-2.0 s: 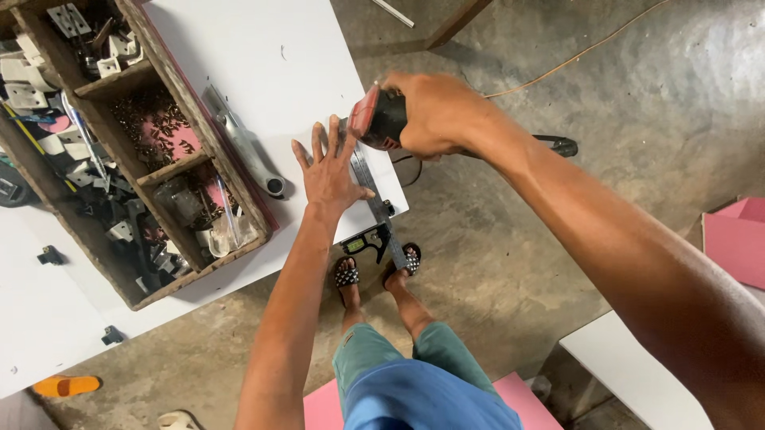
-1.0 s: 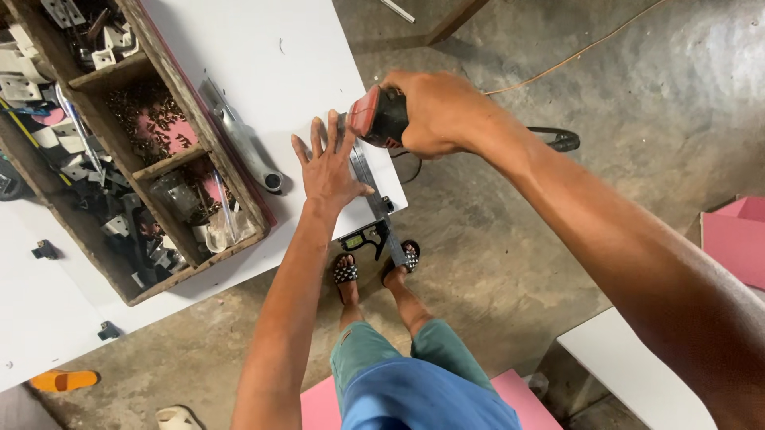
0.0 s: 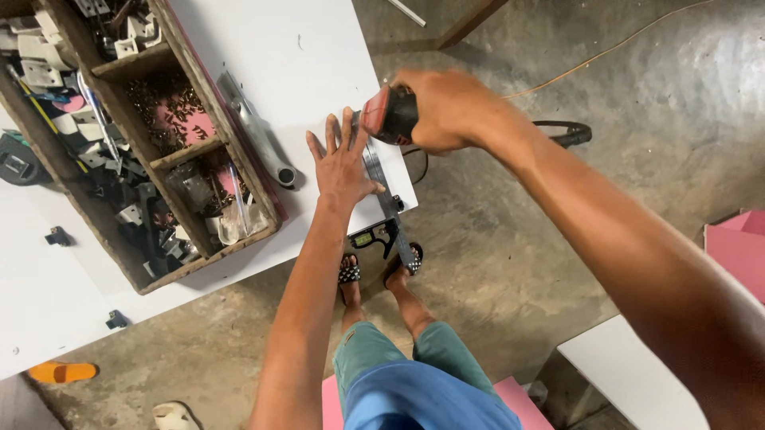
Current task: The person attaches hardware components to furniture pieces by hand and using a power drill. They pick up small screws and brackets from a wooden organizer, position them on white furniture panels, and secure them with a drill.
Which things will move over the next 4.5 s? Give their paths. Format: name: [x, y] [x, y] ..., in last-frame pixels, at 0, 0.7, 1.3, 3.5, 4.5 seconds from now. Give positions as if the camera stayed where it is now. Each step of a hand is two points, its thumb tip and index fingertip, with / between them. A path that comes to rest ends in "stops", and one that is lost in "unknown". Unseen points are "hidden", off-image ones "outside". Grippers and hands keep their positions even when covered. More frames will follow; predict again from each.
red power drill: [393, 115] [394, 113] [403, 113] [530, 269] [492, 316]
left hand: [382, 192]/[365, 122] [382, 192]/[366, 120] [382, 191]/[365, 116] [226, 193]/[222, 170] [338, 237]/[346, 224]
right hand: [429, 133]/[399, 102] [443, 136]/[401, 102] [437, 131]/[406, 103] [543, 299]/[510, 291] [504, 357]/[519, 300]

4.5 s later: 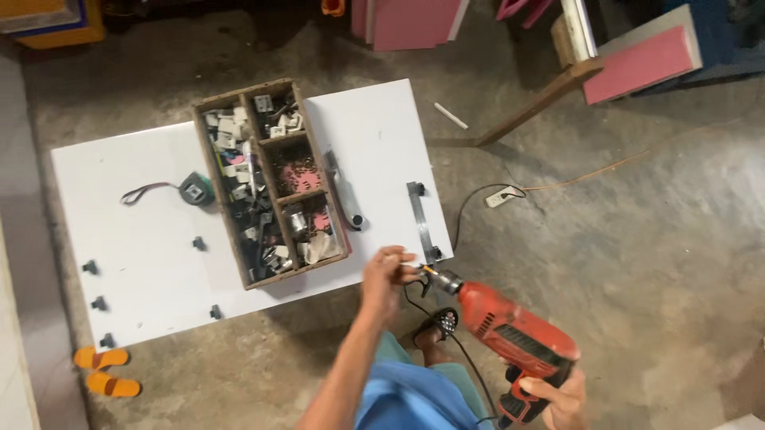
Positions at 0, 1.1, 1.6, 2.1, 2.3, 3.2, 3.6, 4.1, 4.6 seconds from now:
red power drill: [514, 338] [457, 285] [416, 259] [387, 228] [380, 221] [381, 212] stops
silver utility knife: [344, 193] [344, 193] [344, 193] [344, 193] [344, 193] [342, 170] [341, 170] [343, 170] [339, 176]
small black plastic bracket: hidden hidden hidden hidden [241, 212] [231, 339] [233, 373] [240, 417] [244, 426]
left hand: [397, 259]/[404, 251] [360, 223]/[363, 222] [254, 202]/[261, 189] [254, 211]/[257, 197] [255, 212]/[245, 213] [210, 340]/[220, 328] [229, 370]/[221, 351] [247, 419]/[224, 402] outside/[233, 416]
right hand: [524, 375]/[539, 331] [470, 320]/[458, 303] [431, 292]/[412, 276] [386, 253]/[376, 241] [374, 238]/[372, 232] [346, 204]/[349, 191] [339, 203]/[334, 177] [341, 199]/[339, 199] [336, 206]/[336, 187]

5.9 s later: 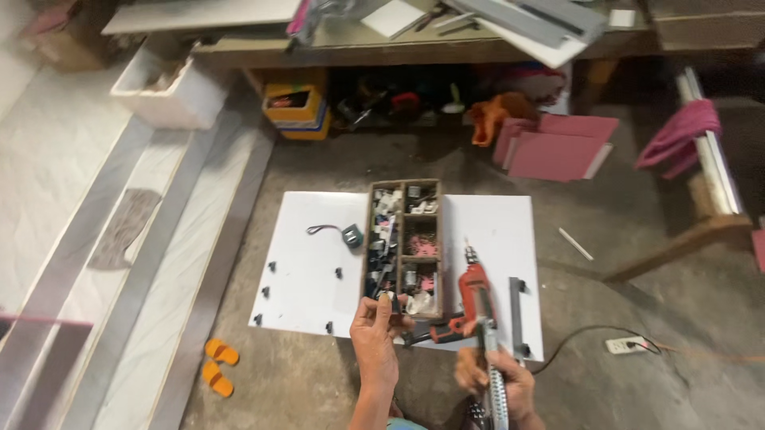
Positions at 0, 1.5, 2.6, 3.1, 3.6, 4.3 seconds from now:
silver utility knife: [493, 373] [507, 375] [470, 325] [442, 322] [451, 316] hidden
small black plastic bracket: [390, 300] [460, 312] [446, 315] [426, 313] [440, 309] [484, 314]
left hand: [384, 300]/[388, 312] [466, 313]/[460, 309] [454, 322]/[448, 311] [433, 315]/[430, 305] [444, 312]/[442, 303] [486, 319]/[487, 305]
right hand: [492, 356]/[467, 336] [505, 332]/[464, 291] [481, 340]/[451, 300] [453, 338]/[437, 293] [459, 326]/[445, 294] [496, 307]/[489, 297]

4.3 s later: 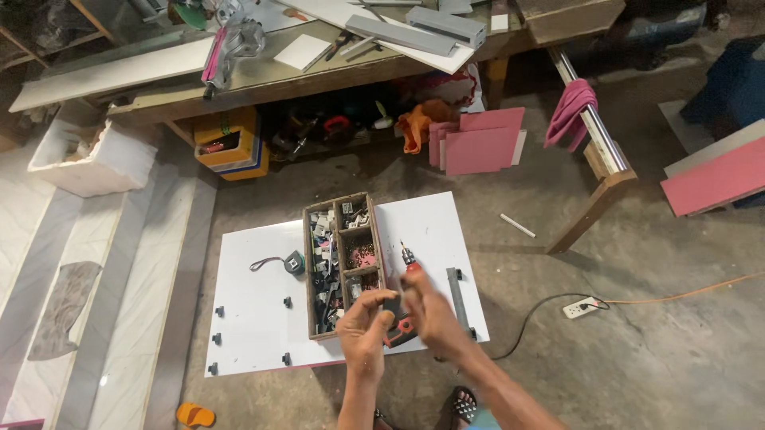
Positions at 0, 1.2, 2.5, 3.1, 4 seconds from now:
silver utility knife: hidden [424, 346] [403, 304] [394, 306] [388, 318]
small black plastic bracket: [390, 306] [392, 285] [391, 289] [384, 298] [378, 310]
left hand: [392, 309]/[391, 297] [385, 285]/[394, 281] [384, 294]/[391, 285] [376, 303]/[383, 295] [372, 316]/[380, 306]
right hand: [406, 297]/[399, 290] [417, 311]/[405, 264] [401, 310]/[390, 276] [390, 315]/[380, 288] [386, 320]/[375, 299]

